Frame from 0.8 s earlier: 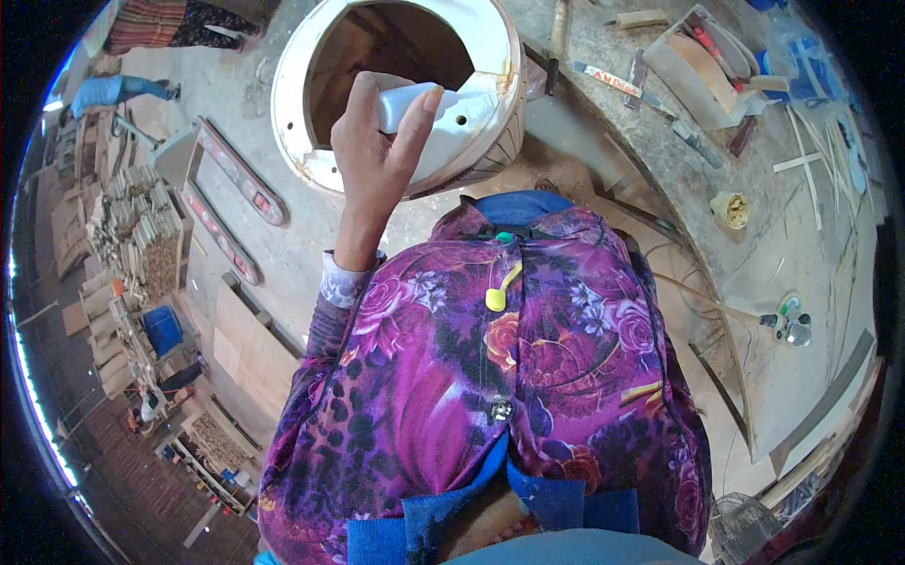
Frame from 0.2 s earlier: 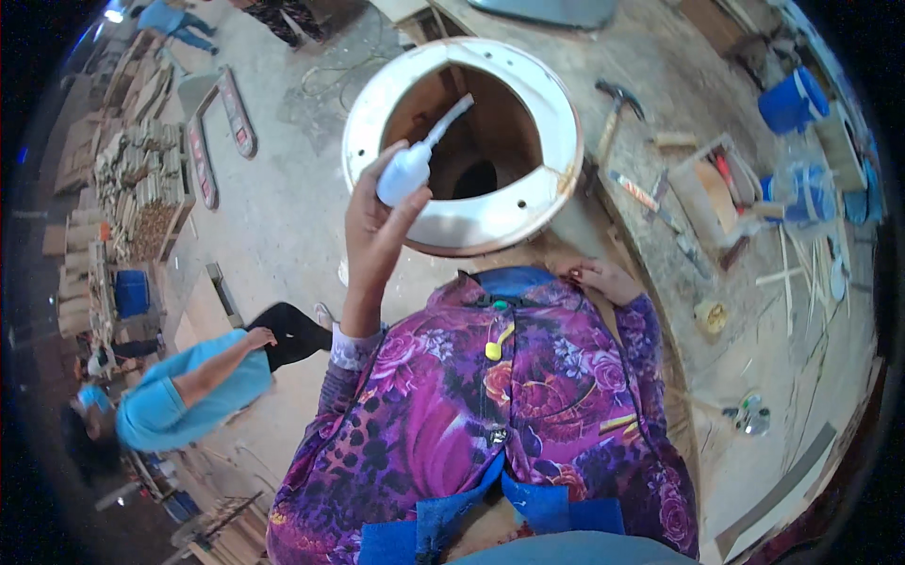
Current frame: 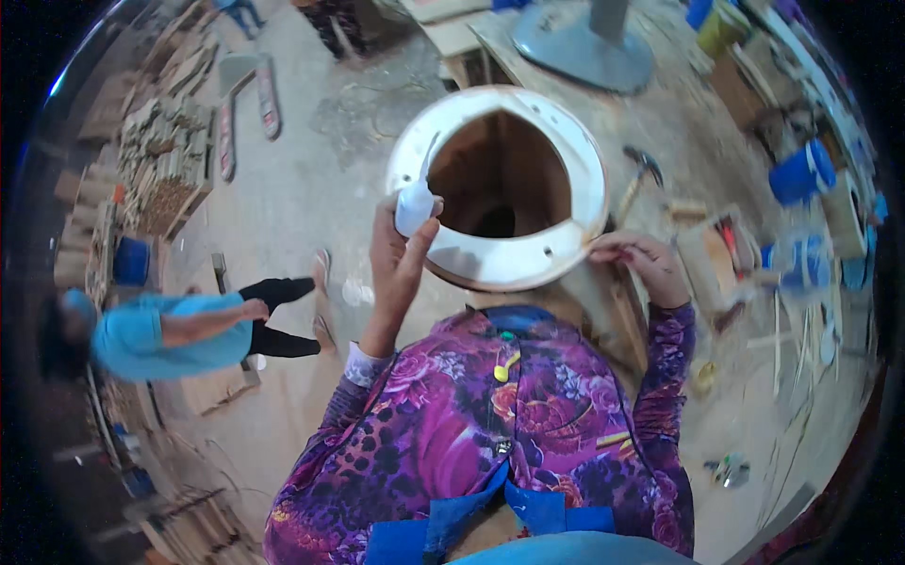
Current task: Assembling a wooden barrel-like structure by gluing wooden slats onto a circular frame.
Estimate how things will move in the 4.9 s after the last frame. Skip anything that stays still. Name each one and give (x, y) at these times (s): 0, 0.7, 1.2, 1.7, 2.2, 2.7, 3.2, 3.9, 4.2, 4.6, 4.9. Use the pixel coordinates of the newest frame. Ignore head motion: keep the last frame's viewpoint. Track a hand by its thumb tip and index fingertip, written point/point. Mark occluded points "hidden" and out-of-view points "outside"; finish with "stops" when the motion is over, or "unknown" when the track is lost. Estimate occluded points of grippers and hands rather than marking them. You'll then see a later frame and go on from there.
small white plastic glue bottle: (414, 206) (396, 198) (378, 175) (396, 88) (369, 184) (346, 228) (348, 225) (360, 210) (345, 220) (341, 218) (344, 209)
wooden slatted barrel with white ring top: (498, 189) (534, 184) (536, 207) (513, 199) (518, 210) (517, 211) (520, 222) (526, 232) stops
left hand: (432, 224)/(416, 193) (409, 198)/(393, 180) (392, 175)/(390, 161) (403, 88)/(410, 92) (379, 193)/(377, 170) (350, 230)/(349, 214) (352, 227)/(353, 210) (367, 216)/(363, 192) (352, 222)/(350, 203) (341, 226)/(341, 206) (352, 216)/(349, 192)
right hand: (622, 253)/(602, 241) (586, 137)/(598, 88) (607, 187)/(629, 148) (582, 246)/(614, 233) (560, 246)/(565, 223) (547, 240)/(566, 242) (526, 303)/(531, 251) (618, 202)/(633, 174) (633, 219)/(635, 193) (639, 319)/(627, 304) (590, 317)/(593, 280)

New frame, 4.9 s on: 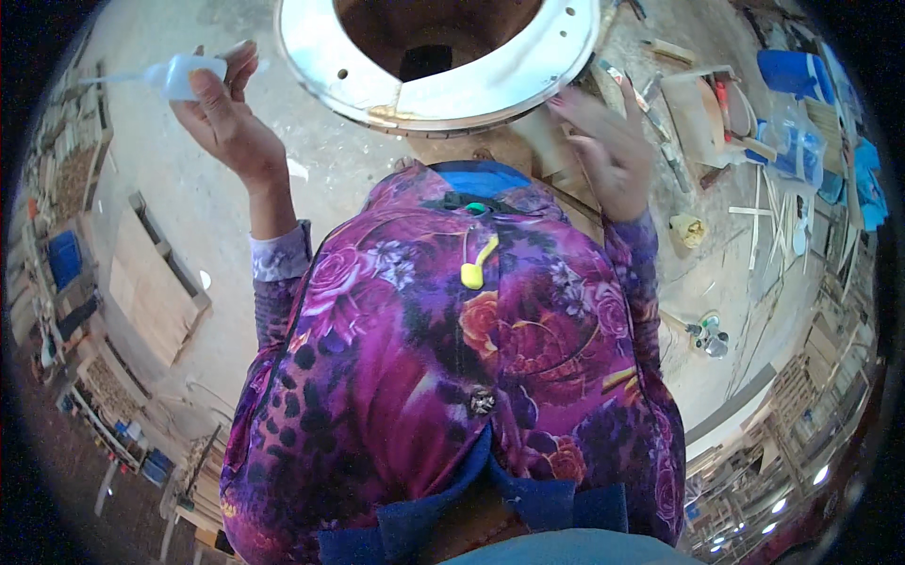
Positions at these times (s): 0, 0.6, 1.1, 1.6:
small white plastic glue bottle: (191, 76) (569, 104) (676, 115) (678, 147)
left hand: (195, 80)/(200, 55) (555, 143)/(571, 80) (552, 98)/(563, 64) (517, 117)/(522, 93)
right hand: (551, 139)/(552, 91) (560, 163)/(547, 115) (695, 123)/(676, 101) (673, 152)/(684, 144)

